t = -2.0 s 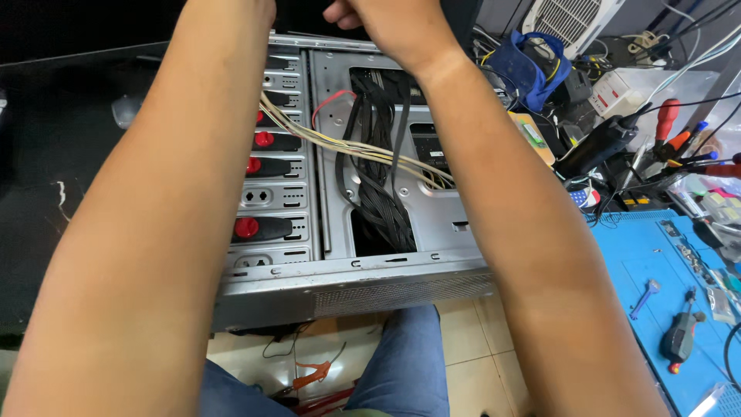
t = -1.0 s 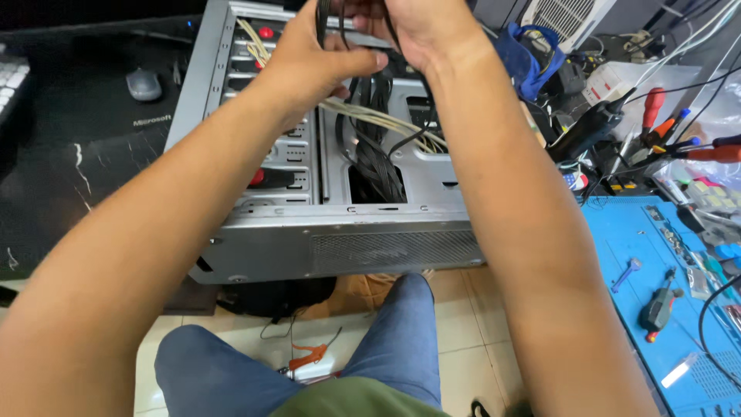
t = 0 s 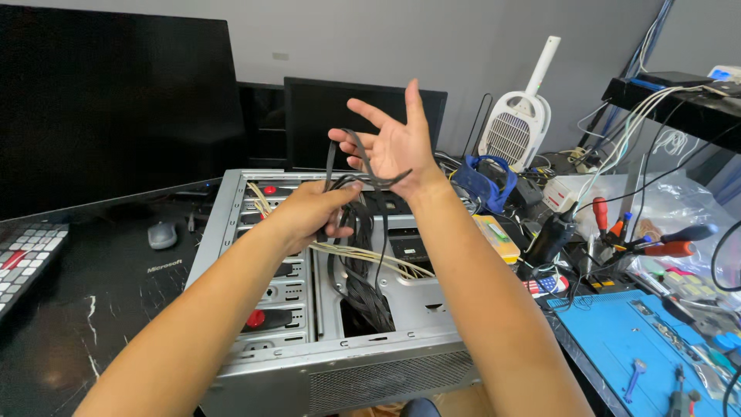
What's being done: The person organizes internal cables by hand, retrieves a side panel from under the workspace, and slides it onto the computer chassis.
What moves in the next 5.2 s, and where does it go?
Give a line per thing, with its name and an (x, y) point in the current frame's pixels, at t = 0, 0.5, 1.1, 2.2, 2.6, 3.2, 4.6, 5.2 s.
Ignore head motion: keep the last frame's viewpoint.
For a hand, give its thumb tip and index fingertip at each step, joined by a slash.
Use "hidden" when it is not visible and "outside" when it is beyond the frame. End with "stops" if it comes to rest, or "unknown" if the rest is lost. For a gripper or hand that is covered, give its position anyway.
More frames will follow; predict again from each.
flat black power cable bundle: (351, 174) (344, 173) (350, 199) (357, 189) (350, 174) (350, 183) (289, 246) (288, 255)
beige wire bundle: (357, 253) (357, 253) (357, 253) (357, 253) (357, 253) (357, 253) (304, 250) (296, 224)
left hand: (363, 188)/(355, 208) (341, 196)/(350, 205) (348, 220)/(344, 231) (362, 220)/(358, 210) (362, 178)/(359, 193) (376, 206)/(377, 201) (295, 292)/(284, 286) (287, 303)/(278, 296)
right hand: (422, 88)/(345, 112) (365, 106)/(333, 121) (353, 100)/(331, 138) (360, 109)/(334, 153) (359, 104)/(326, 143) (337, 132)/(340, 136) (259, 233)/(260, 231) (303, 244)/(298, 237)

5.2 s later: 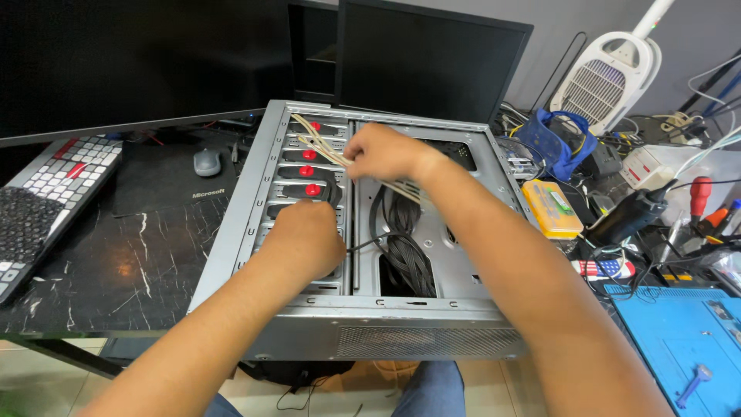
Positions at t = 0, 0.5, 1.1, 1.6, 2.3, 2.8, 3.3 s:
flat black power cable bundle: (332, 195) (348, 202) (355, 204) (353, 210) (346, 211) (333, 194) (333, 194)
beige wire bundle: (345, 162) (333, 181) (376, 202) stops
left hand: (328, 244)/(320, 235) (344, 213)/(329, 202) (369, 222)/(359, 182) (371, 226)/(353, 185) (364, 213)/(348, 180) (331, 240)/(334, 206) outside
right hand: (350, 185)/(345, 178) (344, 195)/(340, 192) (395, 202)/(387, 178) (398, 213)/(383, 196) (396, 204)/(395, 177) (416, 268)/(404, 222) (503, 416)/(484, 404)

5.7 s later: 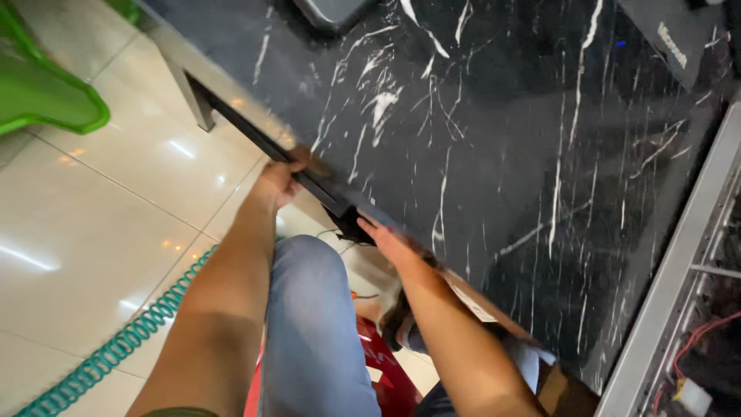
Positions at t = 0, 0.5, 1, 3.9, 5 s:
blue metal side panel: (303, 180) (343, 176) (338, 299) hidden outside
left hand: (316, 159)/(307, 155) (351, 208)/(336, 183) outside unknown
right hand: (394, 245)/(384, 231) (383, 236)/(401, 222) (416, 389)/(421, 353) unknown

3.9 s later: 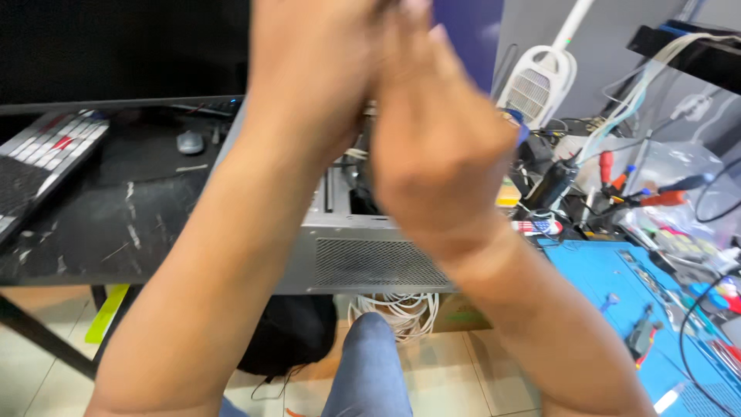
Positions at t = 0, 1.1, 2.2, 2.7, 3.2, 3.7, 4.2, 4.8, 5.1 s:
blue metal side panel: (461, 41) (380, 95) outside (391, 72) (440, 102) (409, 44) (376, 127) (364, 164) (361, 163)
left hand: (401, 13)/(351, 12) (236, 69)/(242, 74) (344, 179)/(374, 105) outside outside outside (299, 94)/(271, 100) (297, 137)/(254, 140) (291, 135)/(251, 133)
right hand: (410, 99)/(394, 25) (525, 67)/(523, 94) (508, 6)/(480, 38) outside outside (572, 9)/(561, 39) (469, 114)/(486, 130) (423, 155)/(460, 164) (421, 151)/(459, 152)

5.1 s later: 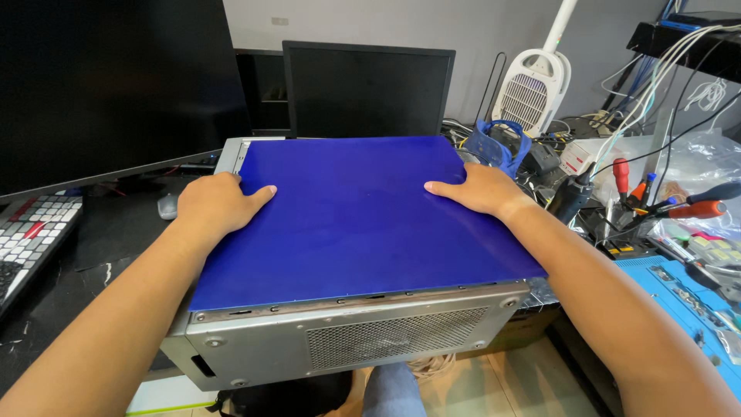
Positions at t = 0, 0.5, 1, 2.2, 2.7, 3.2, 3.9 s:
left hand: (277, 194)/(235, 195) (271, 199)/(241, 194) (403, 219)/(369, 182) (402, 228)/(374, 191) (398, 227)/(352, 182) (363, 222)/(326, 187) (363, 221)/(328, 187)
right hand: (421, 192)/(463, 184) (417, 192)/(456, 181) (416, 203)/(451, 172) (417, 206)/(450, 181) (363, 199)/(363, 178) (356, 204)/(362, 184) (358, 206)/(364, 183)

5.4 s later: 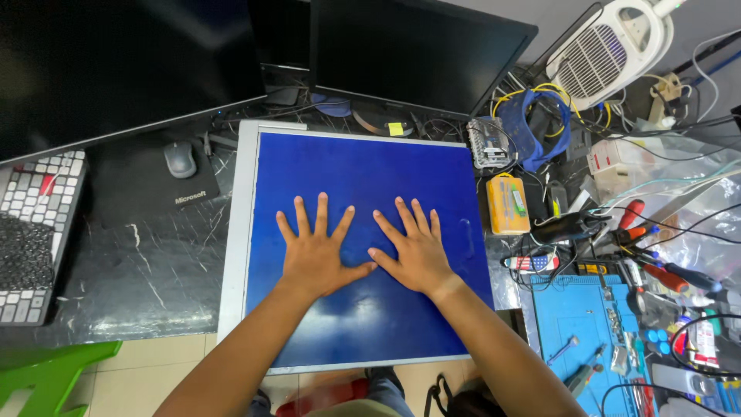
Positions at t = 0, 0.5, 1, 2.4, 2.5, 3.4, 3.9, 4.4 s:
left hand: (375, 277)/(351, 215) (374, 277)/(352, 215) (371, 276)/(350, 215) (410, 264)/(382, 206) stops
right hand: (373, 259)/(375, 220) (372, 258)/(376, 219) (371, 257)/(376, 218) (430, 260)/(486, 220) (453, 236)/(492, 217) (442, 232)/(486, 205) (383, 258)/(401, 197) (382, 255)/(400, 196)

